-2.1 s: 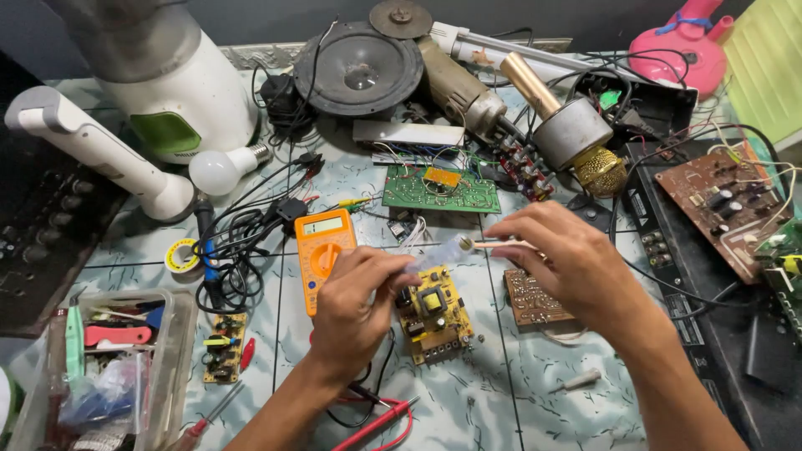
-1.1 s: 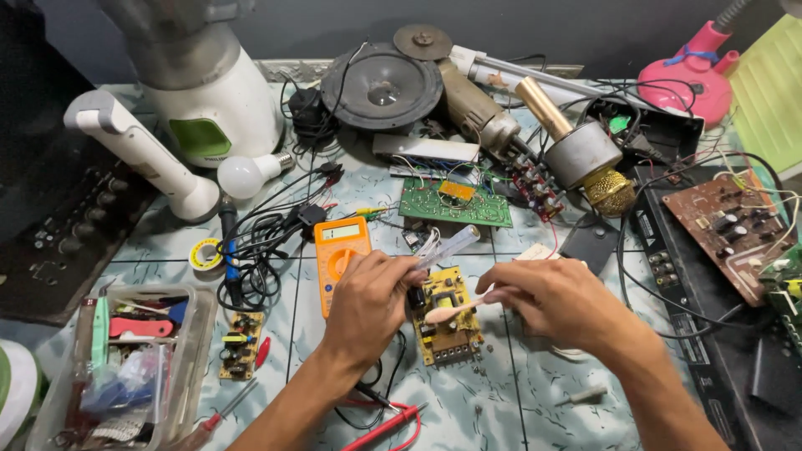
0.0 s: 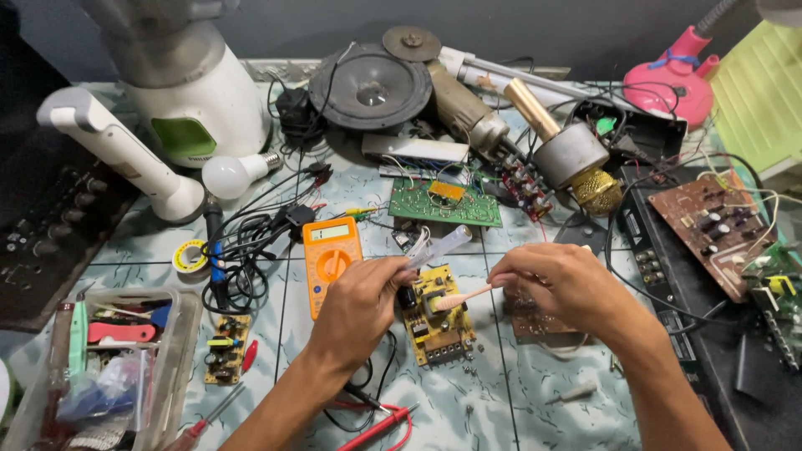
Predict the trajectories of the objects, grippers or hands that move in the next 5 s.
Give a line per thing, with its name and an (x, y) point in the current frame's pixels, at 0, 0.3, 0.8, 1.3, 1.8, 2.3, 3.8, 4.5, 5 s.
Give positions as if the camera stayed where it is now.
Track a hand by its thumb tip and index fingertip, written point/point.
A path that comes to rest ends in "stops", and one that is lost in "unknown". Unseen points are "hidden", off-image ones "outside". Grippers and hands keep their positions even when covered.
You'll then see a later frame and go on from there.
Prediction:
pale pink toothbrush: (494, 287) (486, 286) (463, 268) (469, 273) (481, 257) (500, 251) (550, 235) (562, 243) (562, 243)
clear-handled tester screwdriver: (426, 254) (416, 247) (408, 244) (420, 250) (428, 256) (433, 260) (436, 257) (543, 241) (544, 243)
small USB module with white wires: (405, 238) (405, 238) (405, 238) (405, 238) (405, 238) (405, 238) (405, 238) (405, 238) (434, 241)
left hand: (411, 272)/(415, 273) (402, 265)/(408, 263) (397, 262)/(401, 262) (399, 270)/(407, 258) (410, 277)/(416, 266) (413, 279)/(419, 271) (418, 278)/(421, 271) (392, 257)/(416, 234) (413, 214)/(430, 215)
right hand: (497, 277)/(500, 282) (484, 278)/(491, 280) (459, 265)/(461, 267) (473, 274)/(471, 270) (482, 260)/(492, 255) (505, 247)/(515, 251) (543, 237)/(555, 215) (541, 238)/(520, 247) (531, 240)/(523, 241)

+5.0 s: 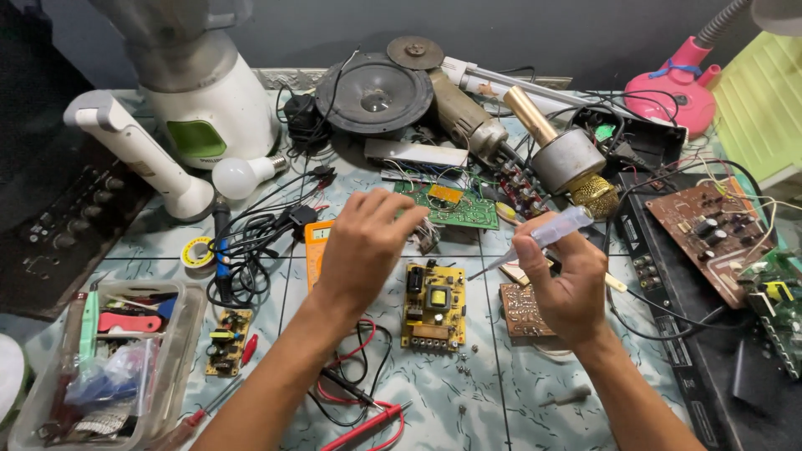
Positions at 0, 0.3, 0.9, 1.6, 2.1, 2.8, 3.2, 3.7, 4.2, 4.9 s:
clear-handled tester screwdriver: (533, 242) (527, 238) (470, 301) (493, 288) (484, 289) (480, 282) (473, 293) (466, 306) (457, 325) (462, 327)
small USB module with white wires: (425, 238) (418, 293) (421, 361) (435, 343) (428, 331) (427, 329) (421, 358) (396, 399) (405, 401) (416, 398)
left hand: (407, 214)/(424, 214) (426, 251)/(424, 252) (433, 328)/(428, 324) (430, 306)/(427, 316) (432, 324)/(424, 331) (428, 322)/(433, 326) (424, 341)/(420, 350) (412, 387)/(398, 390) (418, 389)/(404, 395) (419, 389)/(399, 389)
right hand: (519, 238)/(513, 241) (524, 229)/(507, 246) (446, 327)/(444, 314) (470, 309)/(467, 303) (461, 309)/(456, 305) (457, 301)/(452, 298) (454, 313)/(449, 310) (445, 329)/(442, 328) (440, 351)/(431, 349) (446, 350)/(434, 348)

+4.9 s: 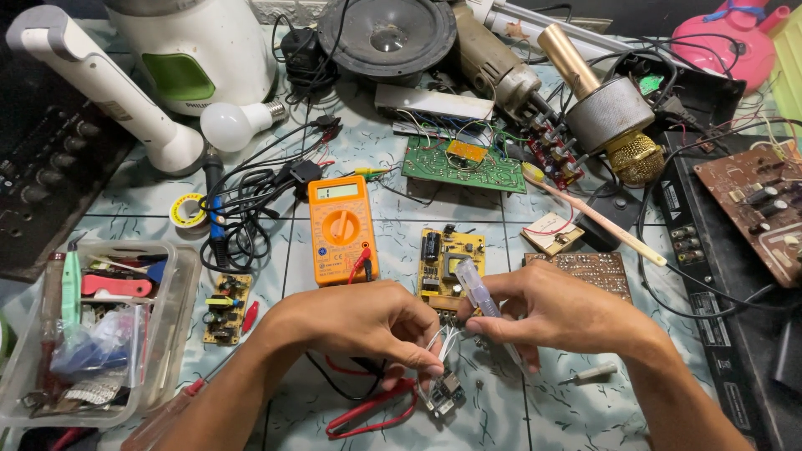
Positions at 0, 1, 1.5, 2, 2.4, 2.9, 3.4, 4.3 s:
clear-handled tester screwdriver: (486, 304) (484, 304) (478, 311) (479, 319) (480, 338) (479, 344) (488, 309) (504, 314)
small USB module with white wires: (445, 395) (442, 375) (442, 378) (444, 379) (440, 392) (439, 394) (440, 387) (442, 385)
left hand: (440, 374)/(417, 372) (438, 369)/(413, 368) (437, 370)/(426, 366) (419, 355)/(425, 366) (421, 367)/(433, 368) (420, 363)/(423, 367) (420, 363)/(417, 370) (420, 363)/(416, 370)
right hand: (468, 330)/(453, 326) (463, 327)/(456, 328) (462, 344)/(456, 342) (467, 347)/(474, 352) (469, 371)/(480, 376) (467, 379)/(487, 380) (474, 341)/(502, 349) (504, 335)/(515, 333)

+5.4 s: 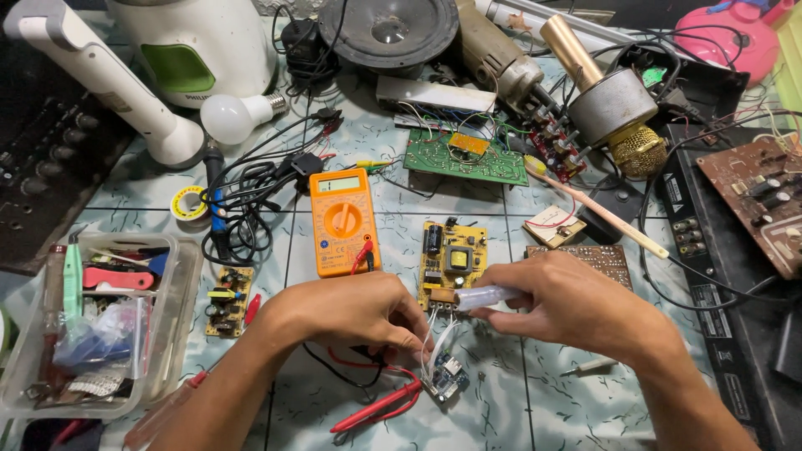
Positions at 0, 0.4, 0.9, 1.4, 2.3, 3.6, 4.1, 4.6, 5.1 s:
clear-handled tester screwdriver: (501, 294) (466, 300) (456, 318) (452, 315) (451, 317) (447, 317) (463, 293) (451, 318) (490, 281)
right hand: (483, 322)/(474, 302) (462, 322)/(442, 299) (459, 318)/(444, 308) (455, 322)/(442, 303) (458, 316)/(441, 303) (443, 323)/(446, 309) (450, 310)/(444, 288) (458, 331)/(437, 303) (478, 299)/(455, 276)

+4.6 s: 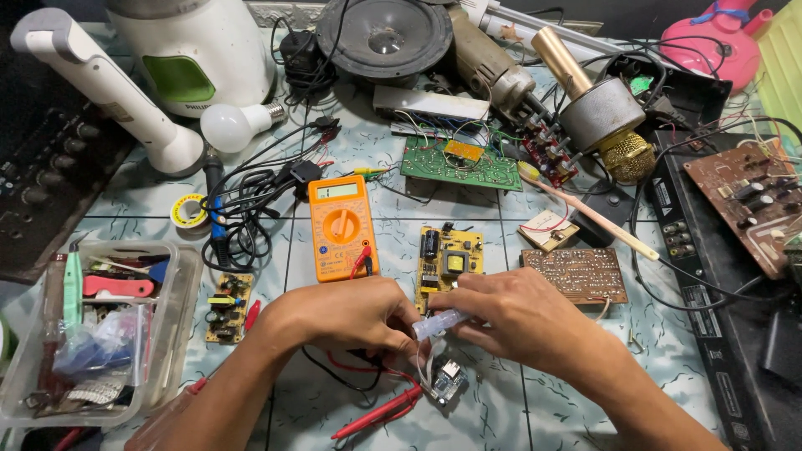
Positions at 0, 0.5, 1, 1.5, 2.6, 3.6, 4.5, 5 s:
clear-handled tester screwdriver: (449, 319) (487, 281) (464, 305) (461, 310) (471, 298) (441, 315) (441, 308) (434, 315)
left hand: (407, 352)/(414, 364) (413, 355)/(408, 367) (410, 352)/(410, 367) (408, 350)/(419, 364) (412, 351)/(416, 366) (414, 358)/(396, 360) (408, 353)/(410, 365) (405, 356)/(409, 363)
right hand: (456, 332)/(435, 305) (476, 298)/(453, 277) (442, 322)/(441, 303) (440, 328)/(441, 309) (452, 314)/(449, 299) (447, 327)/(440, 304) (444, 314)/(452, 303) (444, 319)/(439, 305)

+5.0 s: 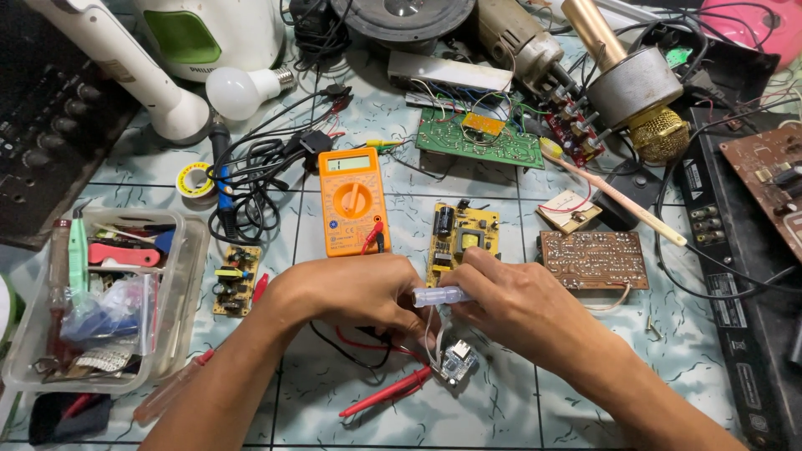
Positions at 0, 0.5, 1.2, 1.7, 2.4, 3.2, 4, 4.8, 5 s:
clear-handled tester screwdriver: (449, 296) (452, 299) (445, 298) (447, 297) (440, 303) (442, 299) (463, 276) (484, 271) (482, 272)
left hand: (418, 336)/(422, 343) (426, 340)/(405, 342) (426, 340)/(418, 342) (429, 345)/(405, 342) (423, 336)/(434, 346) (423, 337)/(429, 342) (425, 338)/(433, 350) stops
right hand: (458, 300)/(454, 286) (454, 300)/(448, 286) (451, 315)/(449, 288) (448, 308)/(449, 290) (453, 316)/(447, 290) (442, 315)/(442, 285) (460, 294)/(459, 270) (455, 292)/(462, 272) (453, 293)/(463, 274)

